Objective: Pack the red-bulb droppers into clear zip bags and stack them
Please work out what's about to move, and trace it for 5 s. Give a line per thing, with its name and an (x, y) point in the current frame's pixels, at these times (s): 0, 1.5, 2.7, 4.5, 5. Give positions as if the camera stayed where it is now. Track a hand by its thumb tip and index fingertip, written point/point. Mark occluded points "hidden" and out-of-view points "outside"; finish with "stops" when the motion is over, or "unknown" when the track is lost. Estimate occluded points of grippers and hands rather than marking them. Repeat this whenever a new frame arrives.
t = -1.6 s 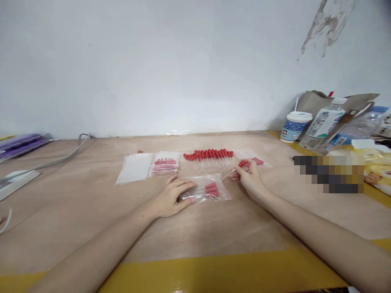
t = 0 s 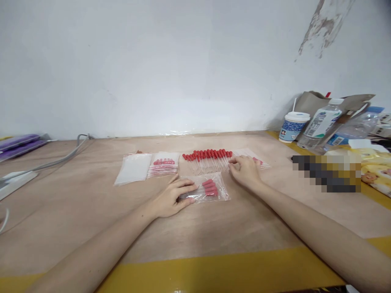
clear zip bag: (204, 187) (204, 188) (204, 188) (255, 158) (255, 158)
clear zip bag: (134, 168) (134, 168) (134, 168) (135, 164) (146, 152)
red-bulb dropper: (232, 159) (229, 169) (208, 180) hidden hidden
left hand: (193, 200)/(200, 187) (194, 200)/(199, 185) (194, 199)/(200, 183) (140, 170)/(132, 173) (142, 161)/(142, 157)
right hand: (231, 166)/(229, 165) (229, 165)/(235, 161) (217, 178)/(216, 176) (234, 157)/(234, 161) (231, 158)/(232, 161)

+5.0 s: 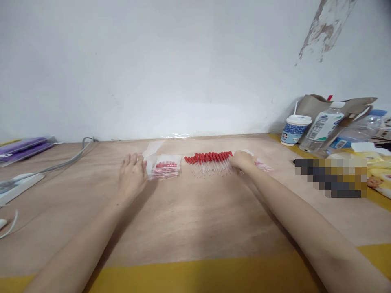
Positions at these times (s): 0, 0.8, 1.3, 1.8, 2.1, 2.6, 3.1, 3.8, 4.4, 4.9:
clear zip bag: (148, 155) (208, 192) (207, 192) (206, 193) (205, 193) (205, 192) (208, 192) stops
red-bulb dropper: (232, 159) (235, 172) (218, 187) (215, 193) (208, 197) (208, 198) (210, 202) stops
red-bulb dropper: hidden hidden hidden hidden hidden hidden (231, 161) (231, 162) (227, 159) (239, 172)
left hand: (145, 164)/(145, 160) (193, 210)/(202, 196) (194, 211)/(203, 192) (195, 204)/(204, 192) (195, 205)/(203, 190) (195, 205)/(197, 200) (196, 206)/(201, 198) (195, 209)/(203, 196) stops
right hand: (233, 161)/(234, 163) (233, 169)/(243, 157) (232, 189)/(231, 185) (228, 193)/(226, 192) (222, 193)/(226, 198) (220, 196)/(221, 194) (221, 193)/(224, 178) (231, 160)/(231, 163) (224, 156)/(227, 159) (236, 168)/(245, 154)

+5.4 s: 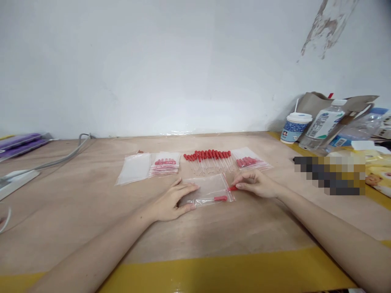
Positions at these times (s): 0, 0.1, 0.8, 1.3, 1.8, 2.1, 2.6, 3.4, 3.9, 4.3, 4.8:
red-bulb dropper: (225, 190) (226, 193) (222, 194) (214, 194) (209, 196) stops
red-bulb dropper: hidden hidden hidden hidden hidden (231, 159) (230, 158) (226, 180) (216, 187) (208, 191) (208, 191)
right hand: (235, 186)/(232, 186) (235, 188)/(232, 188) (233, 192)/(233, 190) (228, 192)/(227, 191) (227, 195)/(221, 197) (226, 187)/(228, 188) (230, 160)/(230, 155) (233, 174)/(235, 170) (225, 186)/(222, 185) (222, 186)/(222, 189) (232, 157)/(232, 155)

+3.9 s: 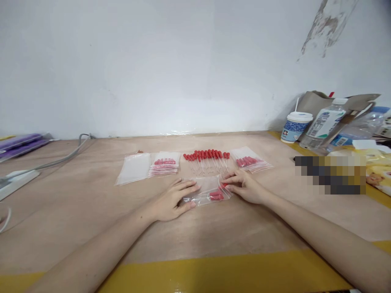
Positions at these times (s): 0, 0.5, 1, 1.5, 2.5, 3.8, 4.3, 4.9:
red-bulb dropper: (216, 187) (207, 190) stops
red-bulb dropper: (229, 161) (229, 161) (229, 160) (230, 155) (216, 184) (204, 188) stops
red-bulb dropper: hidden hidden hidden (225, 161) (225, 161) (225, 161) (225, 160) (234, 168)
right hand: (225, 186)/(221, 185) (222, 186)/(222, 188) (232, 157)/(232, 154) (229, 153)/(230, 148) (226, 184)/(225, 180) (222, 181)/(225, 177) (223, 158)/(226, 155) (235, 163)/(241, 157)

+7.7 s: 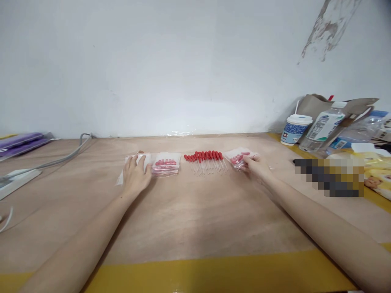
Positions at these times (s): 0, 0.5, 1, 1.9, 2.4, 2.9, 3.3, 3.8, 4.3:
clear zip bag: (134, 166) (137, 166) (182, 169) (204, 192) (205, 192) (204, 192) (203, 191) stops
red-bulb dropper: (222, 161) (222, 161) (222, 160) (223, 178) (215, 189) (209, 194) (203, 196) (205, 194) (203, 197)
left hand: (149, 164)/(145, 157) (138, 170)/(136, 172) (172, 176)/(179, 165) (193, 205)/(202, 187) (194, 205)/(202, 186) (196, 205)/(203, 185) (197, 203)/(205, 184) (192, 198)/(202, 190) (192, 198)/(200, 192)
right hand: (241, 154)/(242, 162) (229, 161)/(230, 164) (223, 160)/(226, 152) (229, 173)/(231, 169) (225, 195)/(226, 188) (217, 194)/(217, 192) (215, 192)/(218, 189) (219, 188)/(225, 189) (220, 193)/(219, 188)

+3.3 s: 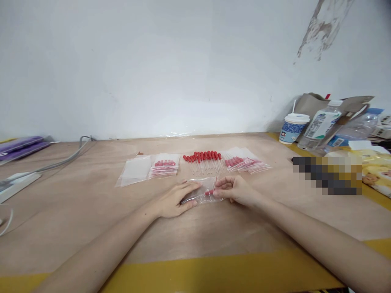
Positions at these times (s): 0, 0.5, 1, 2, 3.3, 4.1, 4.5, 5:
red-bulb dropper: hidden hidden (221, 161) (225, 159) (219, 186) (205, 191) (204, 193) hidden
left hand: (197, 203)/(204, 184) (192, 198)/(201, 190) (191, 198)/(200, 192) (192, 198)/(200, 191) (193, 199)/(200, 187) (193, 200)/(202, 188) (192, 199)/(192, 195) unknown
right hand: (214, 192)/(217, 189) (218, 188)/(224, 189) (220, 193)/(218, 188) (223, 156)/(226, 144) (232, 185)/(228, 183) (216, 188)/(214, 187) (219, 187)/(220, 180) (215, 158)/(217, 156)

